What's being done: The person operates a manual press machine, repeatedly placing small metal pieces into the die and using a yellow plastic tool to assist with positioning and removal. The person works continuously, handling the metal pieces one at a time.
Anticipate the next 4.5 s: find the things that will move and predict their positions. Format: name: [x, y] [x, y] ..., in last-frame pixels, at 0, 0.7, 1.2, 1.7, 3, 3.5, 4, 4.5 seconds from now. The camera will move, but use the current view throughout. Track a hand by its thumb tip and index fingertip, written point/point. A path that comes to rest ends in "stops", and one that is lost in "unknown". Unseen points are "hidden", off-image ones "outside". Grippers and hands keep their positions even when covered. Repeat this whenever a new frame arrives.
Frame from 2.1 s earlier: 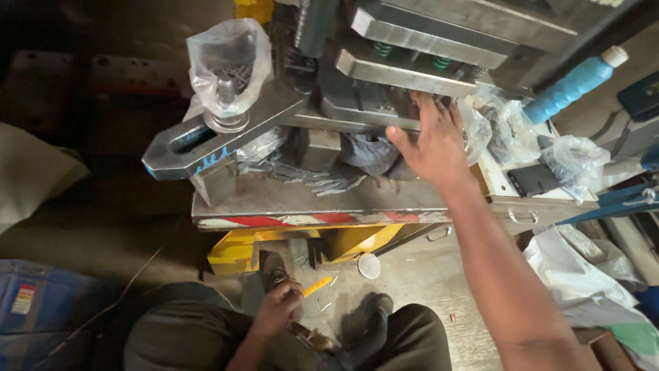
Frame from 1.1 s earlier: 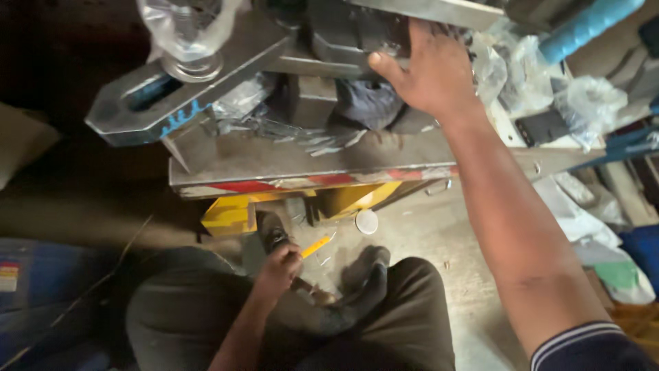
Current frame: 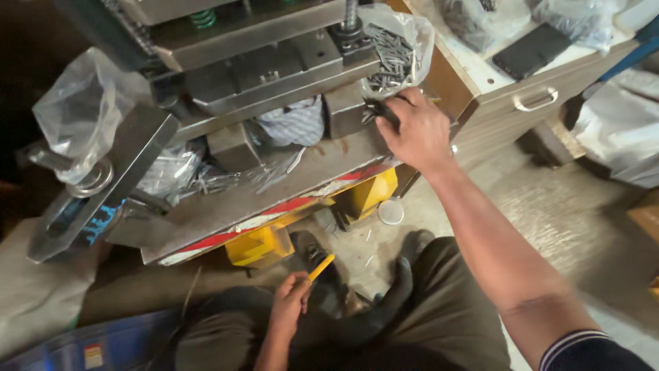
right hand: [379, 119]/[385, 105] [381, 139]/[388, 123] [375, 126]/[382, 119] [376, 121]/[384, 113] [364, 129]/[360, 121] [271, 74]/[279, 18] [273, 74]/[278, 13] [282, 77]/[301, 6]

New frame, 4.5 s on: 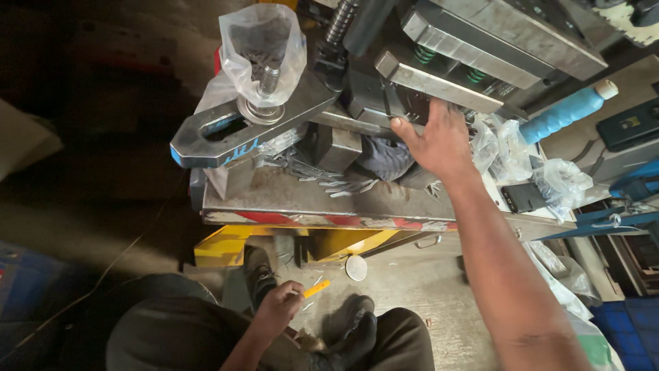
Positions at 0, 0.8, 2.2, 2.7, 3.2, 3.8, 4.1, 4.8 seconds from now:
yellow utility knife: [313, 290] [318, 288] [306, 306] [304, 306] [307, 306] [303, 274] [373, 162] [393, 116]
left hand: [314, 287]/[317, 285] [316, 290]/[319, 285] [312, 292]/[313, 284] [309, 296]/[307, 291] [312, 299]/[310, 294] [280, 282]/[286, 277] [344, 184]/[348, 180] [378, 126]/[380, 121]
right hand: [393, 123]/[434, 86] [384, 134]/[431, 76] [391, 195]/[394, 187] [386, 202]/[387, 198] [386, 207]/[388, 203] [384, 211]/[386, 207] [383, 213]/[387, 212] [385, 218]/[391, 215]

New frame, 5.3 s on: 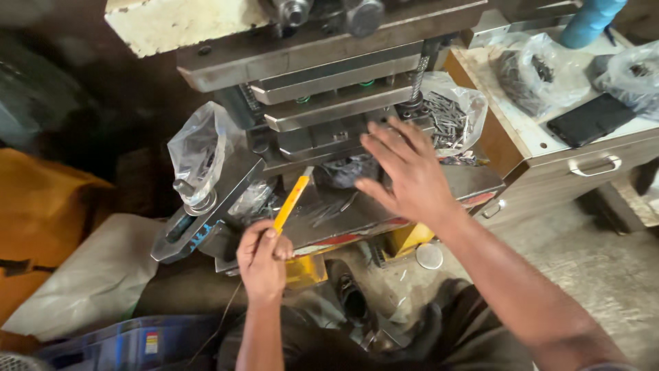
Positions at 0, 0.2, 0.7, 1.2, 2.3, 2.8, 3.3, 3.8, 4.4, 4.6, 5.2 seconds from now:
yellow utility knife: [290, 202] [289, 204] [295, 205] [290, 209] [316, 136] [340, 149] [291, 206] [303, 197] [306, 196] stops
left hand: [274, 231]/[275, 225] [269, 231]/[270, 225] [273, 234]/[277, 225] [268, 239]/[272, 230] [303, 142]/[305, 138] [317, 176]/[320, 169] [268, 231]/[269, 225] [283, 225]/[286, 219] [288, 222]/[293, 217] [291, 220]/[296, 214] [292, 218]/[297, 212]
right hand: [360, 186]/[369, 142] [334, 164]/[346, 108] [374, 147]/[379, 110] [487, 121]/[486, 119] [428, 185]/[434, 173] [430, 186]/[435, 175] [385, 155]/[384, 124] [384, 134]/[373, 122] [385, 138]/[389, 112] [370, 148]/[383, 100] [363, 120]/[377, 86]

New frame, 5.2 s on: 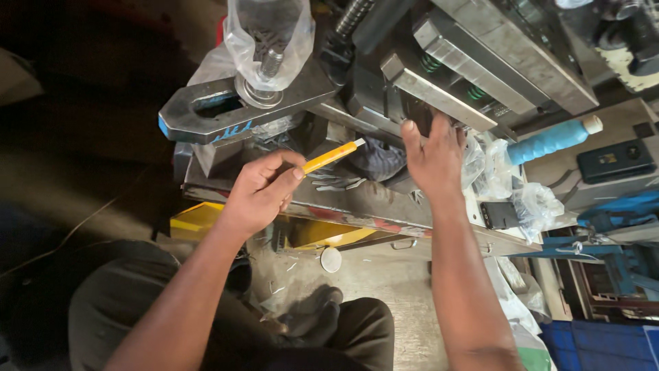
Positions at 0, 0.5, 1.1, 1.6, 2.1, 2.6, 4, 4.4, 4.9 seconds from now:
yellow utility knife: [329, 158] [320, 160] [303, 161] [292, 159] [302, 157] [318, 157] stops
left hand: [300, 173]/[306, 169] [287, 175]/[291, 171] [267, 175]/[273, 170] [258, 174]/[265, 167] [263, 172]/[269, 166] [284, 170]/[286, 164] [291, 171]/[295, 165] [288, 173]/[292, 169] [295, 171]/[300, 166]
right hand: [408, 125]/[432, 105] [403, 131]/[425, 110] [417, 206]/[422, 202] [414, 198]/[420, 198] [416, 213]/[423, 202] [392, 211]/[388, 190] [364, 223]/[371, 213] [400, 218]/[403, 212] [429, 139]/[434, 133]

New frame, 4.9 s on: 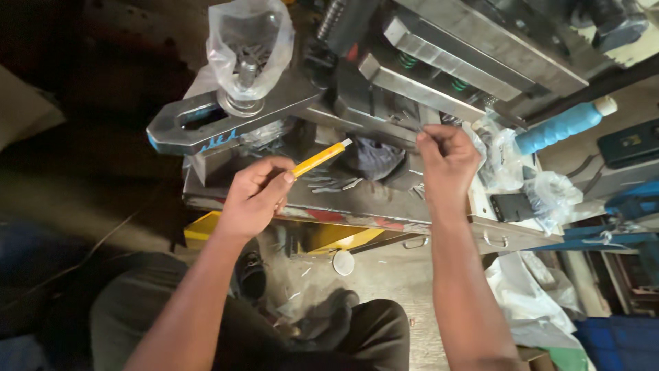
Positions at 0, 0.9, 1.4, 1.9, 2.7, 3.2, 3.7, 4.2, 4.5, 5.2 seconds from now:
yellow utility knife: [317, 160] [322, 159] [322, 160] [323, 162] [323, 161] [321, 161] [322, 163] [323, 161] [322, 160] [340, 98]
left hand: [290, 177]/[295, 172] [299, 176]/[305, 174] [299, 177]/[305, 174] [298, 180]/[304, 175] [297, 179]/[302, 173] [297, 179]/[303, 174] [297, 183]/[302, 176] [298, 178]/[305, 171] [293, 177]/[299, 172] [317, 100]/[323, 99]
right hand: [422, 135]/[426, 129] [389, 109]/[411, 86] [393, 115]/[411, 92] [386, 121]/[420, 90] [384, 128]/[414, 88] [380, 132]/[423, 90] [375, 136]/[421, 86] [387, 130]/[429, 88] [386, 141]/[422, 99] [345, 134]/[363, 71]

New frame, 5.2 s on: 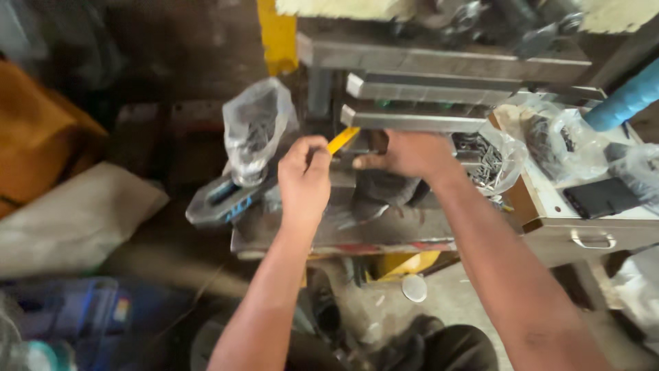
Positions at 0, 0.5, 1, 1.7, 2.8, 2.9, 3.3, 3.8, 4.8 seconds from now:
yellow utility knife: [341, 141] [320, 165] [353, 145] [353, 150] [340, 193] [337, 194] [337, 200] stops
small thin metal strip: hidden hidden hidden hidden [291, 127] [261, 113] hidden hidden hidden
left hand: [321, 149]/[326, 146] [305, 189]/[308, 182] [337, 156]/[340, 152] [344, 175]/[342, 165] [319, 211]/[324, 208] [317, 210]/[323, 207] [316, 217]/[321, 212] stops
right hand: [355, 171]/[359, 110] [357, 169]/[365, 133] [354, 166]/[378, 113] [358, 165]/[375, 119] [309, 132]/[308, 124] [280, 118]/[273, 102] [367, 170]/[370, 148] [380, 160]/[377, 134] [382, 154]/[381, 149]

